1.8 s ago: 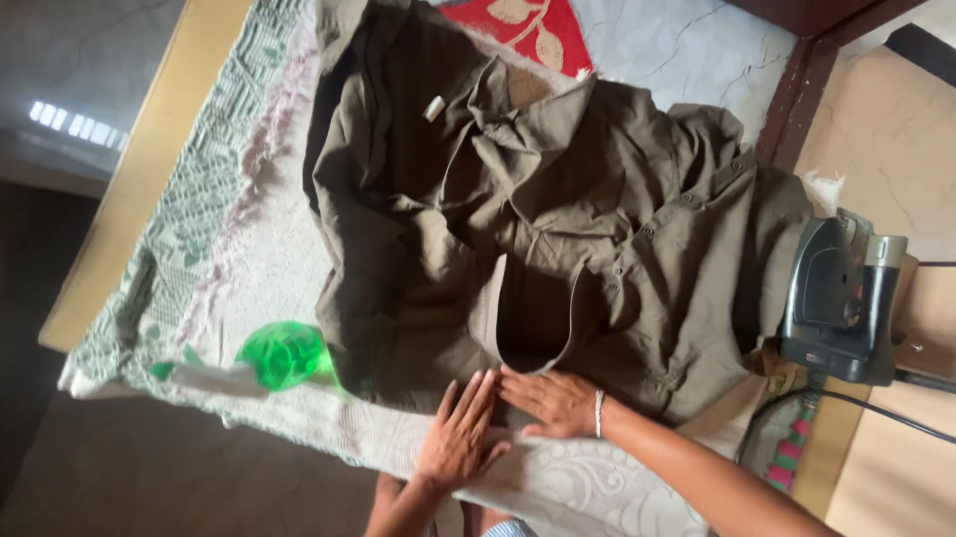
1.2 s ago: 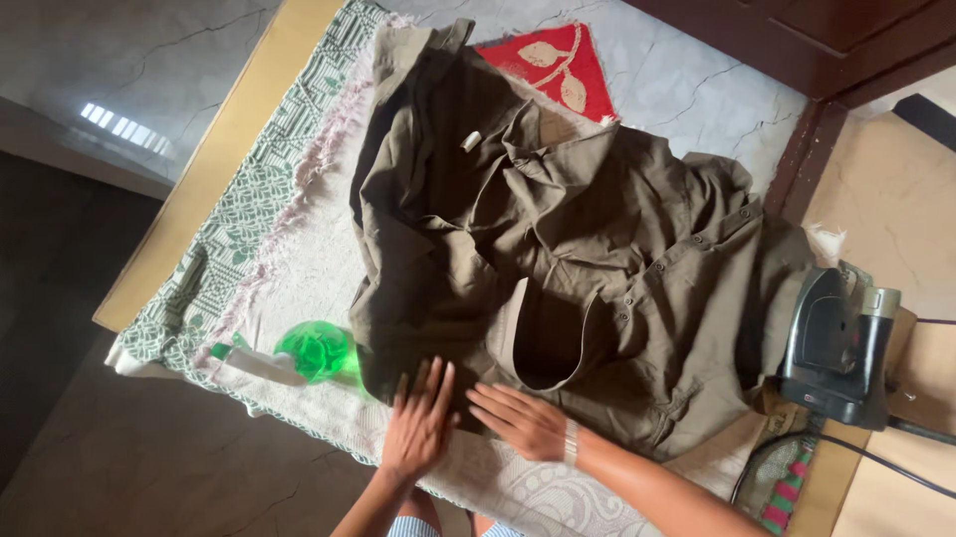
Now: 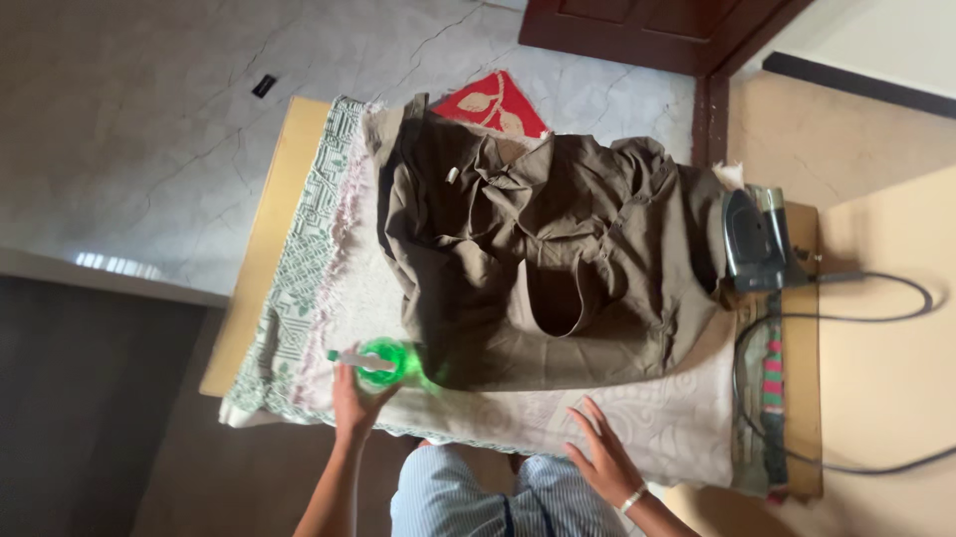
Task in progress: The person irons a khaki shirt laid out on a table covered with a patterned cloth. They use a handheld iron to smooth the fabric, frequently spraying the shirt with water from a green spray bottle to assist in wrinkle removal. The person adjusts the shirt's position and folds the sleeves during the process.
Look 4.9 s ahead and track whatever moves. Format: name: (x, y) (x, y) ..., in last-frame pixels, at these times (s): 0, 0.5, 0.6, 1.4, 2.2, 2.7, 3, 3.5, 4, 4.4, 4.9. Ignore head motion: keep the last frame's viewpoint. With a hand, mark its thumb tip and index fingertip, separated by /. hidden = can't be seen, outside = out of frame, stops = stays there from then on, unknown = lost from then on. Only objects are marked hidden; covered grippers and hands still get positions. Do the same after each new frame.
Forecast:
green spray bottle: (376, 362) (418, 451) (434, 474) (585, 513) (622, 507) (683, 499) (518, 464) (425, 383) (323, 372) (335, 367) (335, 367)
black corded clothes iron: (757, 239) (757, 239) (757, 239) (757, 239) (757, 239) (757, 239) (757, 239) (757, 239) (757, 239) (755, 232) (742, 309)
left hand: (398, 382)/(349, 346) (430, 481)/(439, 424) (449, 502)/(467, 447) (399, 454)/(389, 436) (431, 474)/(421, 462) (357, 481)/(349, 471) (438, 467)/(434, 419) (428, 398)/(423, 355) (346, 381)/(318, 357) (362, 426)/(304, 409) (411, 433)/(400, 434)
right hand: (567, 444)/(572, 406) (408, 453)/(426, 381) (412, 443)/(428, 385) (558, 433)/(564, 438) (566, 446)/(570, 438) (649, 421)/(662, 421) (495, 431)/(503, 401) (417, 407)/(434, 341) (688, 335)/(711, 310) (748, 215)/(774, 197) (750, 307)/(767, 311)

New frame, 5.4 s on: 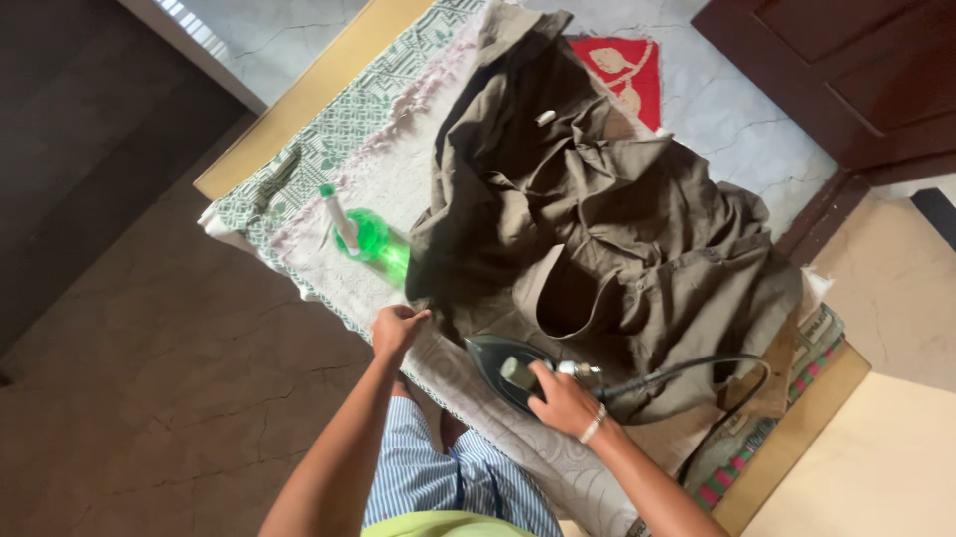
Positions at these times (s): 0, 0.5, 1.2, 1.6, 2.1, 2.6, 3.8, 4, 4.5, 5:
black corded clothes iron: (523, 379) (492, 355) (486, 352) (507, 366) (492, 360) (491, 332) (482, 334) (481, 330) (481, 332) (492, 331)
left hand: (427, 312)/(413, 317) (424, 319)/(415, 319) (432, 305)/(417, 301) (437, 294)/(418, 281) (437, 303)/(436, 289) (446, 319)/(456, 273) (563, 229)/(568, 227) (567, 230)/(585, 219) (448, 283)/(457, 264) (456, 305)/(470, 275)
right hand: (533, 396)/(533, 366) (496, 371)/(499, 345) (490, 370)/(494, 343) (502, 380)/(517, 349) (494, 361)/(513, 350) (492, 331)/(507, 328) (476, 337)/(503, 337) (476, 335)/(502, 334) (478, 332)/(500, 328) (490, 331)/(510, 329)

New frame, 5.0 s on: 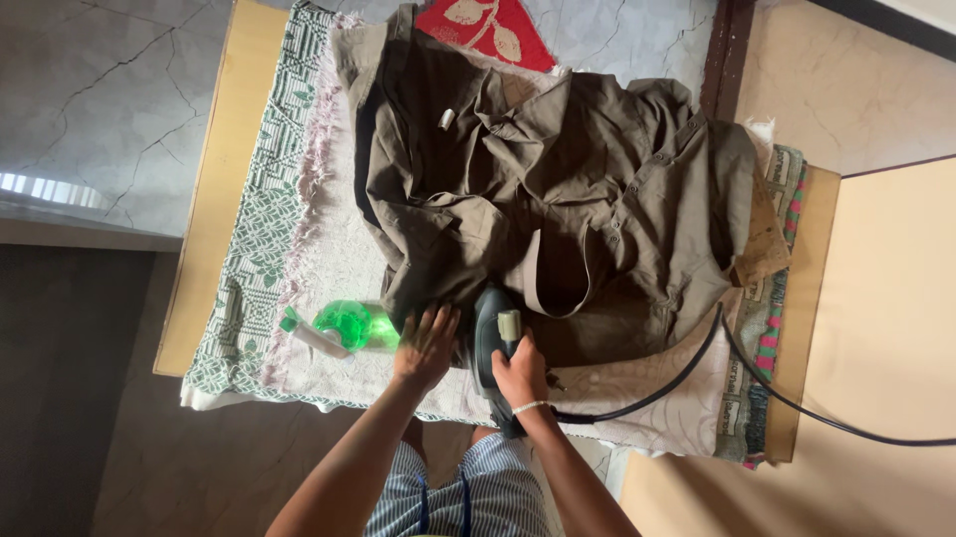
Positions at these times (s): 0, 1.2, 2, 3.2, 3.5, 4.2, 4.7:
black corded clothes iron: (502, 351) (484, 353) (481, 348) (486, 346) (501, 375) (513, 365) (556, 378)
left hand: (455, 342)/(452, 308) (430, 324)/(426, 334) (413, 387)/(403, 386) (405, 388)/(397, 388) (411, 389)/(402, 386) (429, 399)/(439, 364) (443, 409)/(466, 365)
right hand: (500, 350)/(517, 336) (484, 351)/(496, 333) (477, 344)/(491, 328) (486, 341)/(500, 320) (502, 372)/(521, 356) (514, 366)/(536, 345) (560, 378)/(581, 362)

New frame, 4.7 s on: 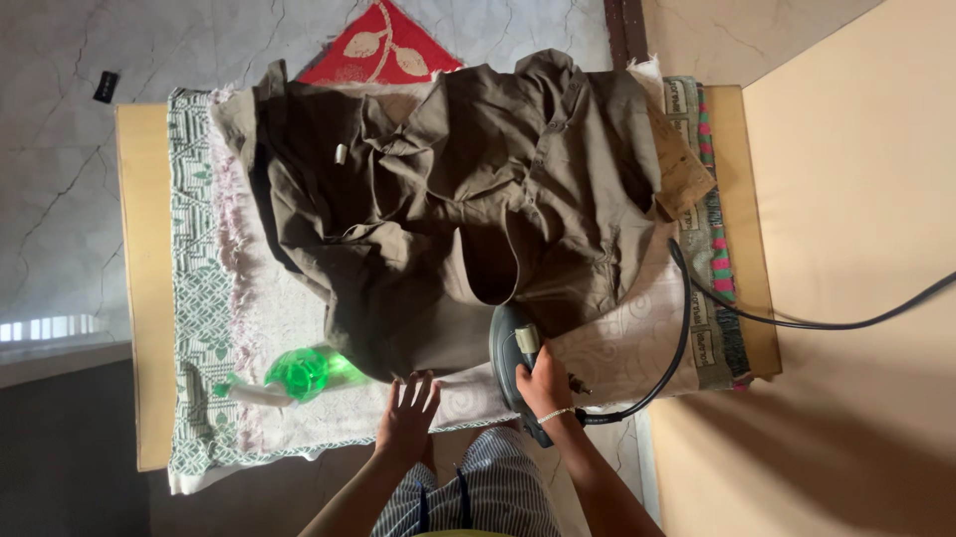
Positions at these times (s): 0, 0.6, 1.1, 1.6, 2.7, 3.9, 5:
black corded clothes iron: (520, 365) (537, 337) (538, 309) (547, 328) (562, 310) (590, 331) (586, 301)
khaki button-up shirt: (465, 204) (454, 201) (441, 197) (436, 201) (450, 202) (485, 199) (485, 199)
left hand: (428, 428)/(436, 380) (510, 242)/(474, 218) (492, 228)/(474, 219) (508, 216)/(480, 201) (579, 247)/(585, 223) (466, 340)/(436, 319) (460, 345)/(429, 316)
right hand: (523, 364)/(539, 343) (537, 333)/(556, 317) (537, 304)/(556, 286) (549, 324)/(569, 299) (557, 313)/(566, 294) (586, 332)/(612, 312) (584, 305)/(593, 283)

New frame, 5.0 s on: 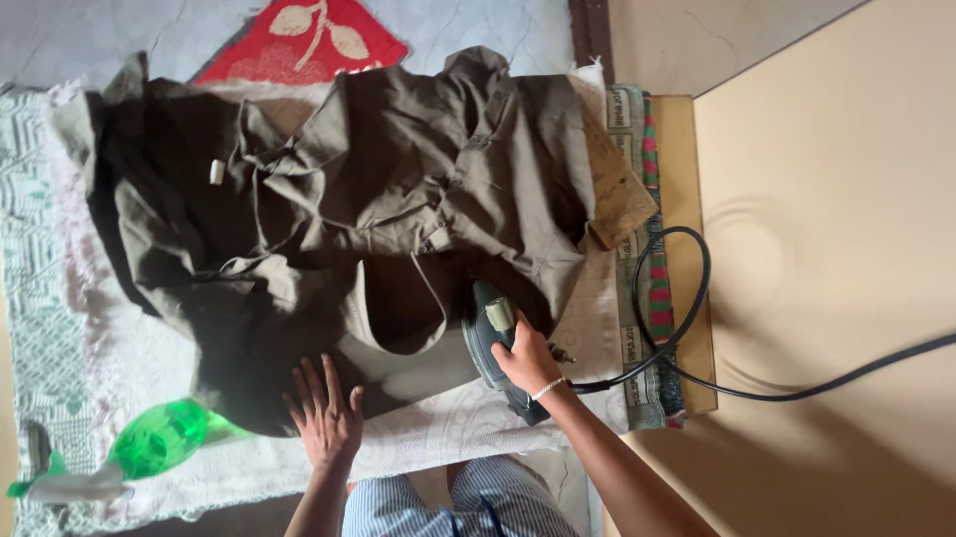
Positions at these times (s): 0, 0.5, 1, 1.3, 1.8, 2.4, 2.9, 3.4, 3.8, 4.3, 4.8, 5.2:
black corded clothes iron: (500, 342) (496, 347) (481, 390) (394, 380) (405, 385) (502, 338) (450, 361) (367, 358) (337, 357) (402, 372) (471, 344) (499, 310)
left hand: (359, 391)/(323, 360) (357, 399)/(323, 367) (353, 416)/(316, 387) (342, 420)/(303, 397) (343, 429)/(304, 405) (344, 430)/(306, 405) (348, 463)/(297, 441) (279, 513)/(253, 489) (206, 506)/(204, 495) (230, 470)/(230, 450) (323, 410)/(321, 361) (335, 457)/(320, 405)
right hand: (497, 347)/(510, 320) (494, 343)/(506, 318) (491, 409)/(483, 370) (392, 394)/(392, 358) (416, 400)/(400, 368) (522, 345)/(506, 331) (465, 372)/(445, 346) (354, 361)/(363, 316) (332, 363)/(350, 331) (403, 376)/(422, 349) (468, 335)/(488, 324) (496, 292)/(518, 279)

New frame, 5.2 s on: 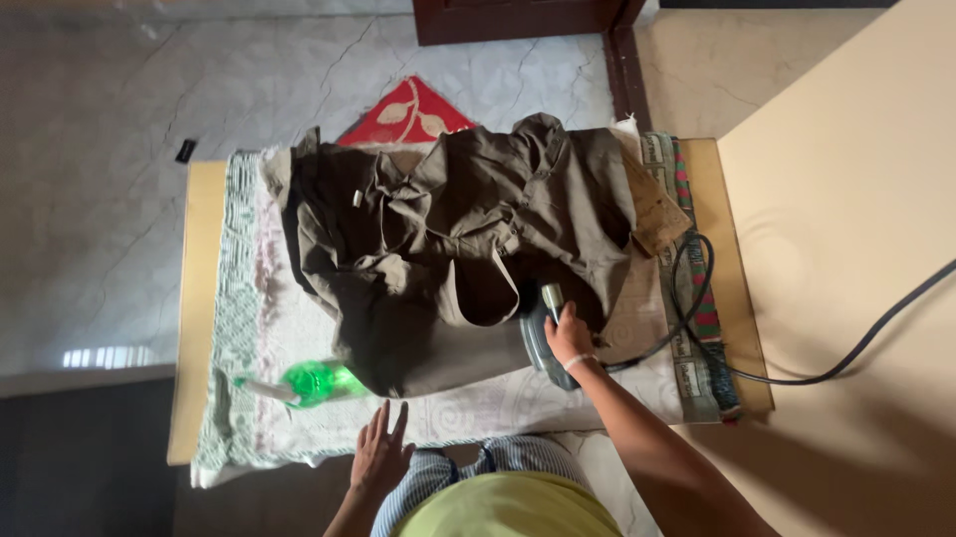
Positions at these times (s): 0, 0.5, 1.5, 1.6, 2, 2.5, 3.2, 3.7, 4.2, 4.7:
black corded clothes iron: (550, 331) (558, 350) (560, 346) (558, 332) (567, 303) (556, 284) (552, 371) (453, 381) (448, 378) (467, 369)
left hand: (414, 446)/(405, 400) (433, 441)/(416, 398) (440, 429)/(424, 395) (439, 428)/(422, 395) (443, 434)/(421, 402) (434, 436)/(430, 418) (422, 462)/(401, 434) (399, 471)/(379, 445) (388, 469)/(374, 444) (382, 470)/(376, 451)
right hand: (548, 315)/(566, 305) (557, 338)/(574, 319) (556, 336)/(576, 326) (557, 322)/(574, 315) (563, 293)/(579, 286) (552, 275)/(568, 267) (554, 379)/(559, 353) (441, 377)/(456, 358) (440, 371)/(454, 353) (463, 361)/(479, 346)

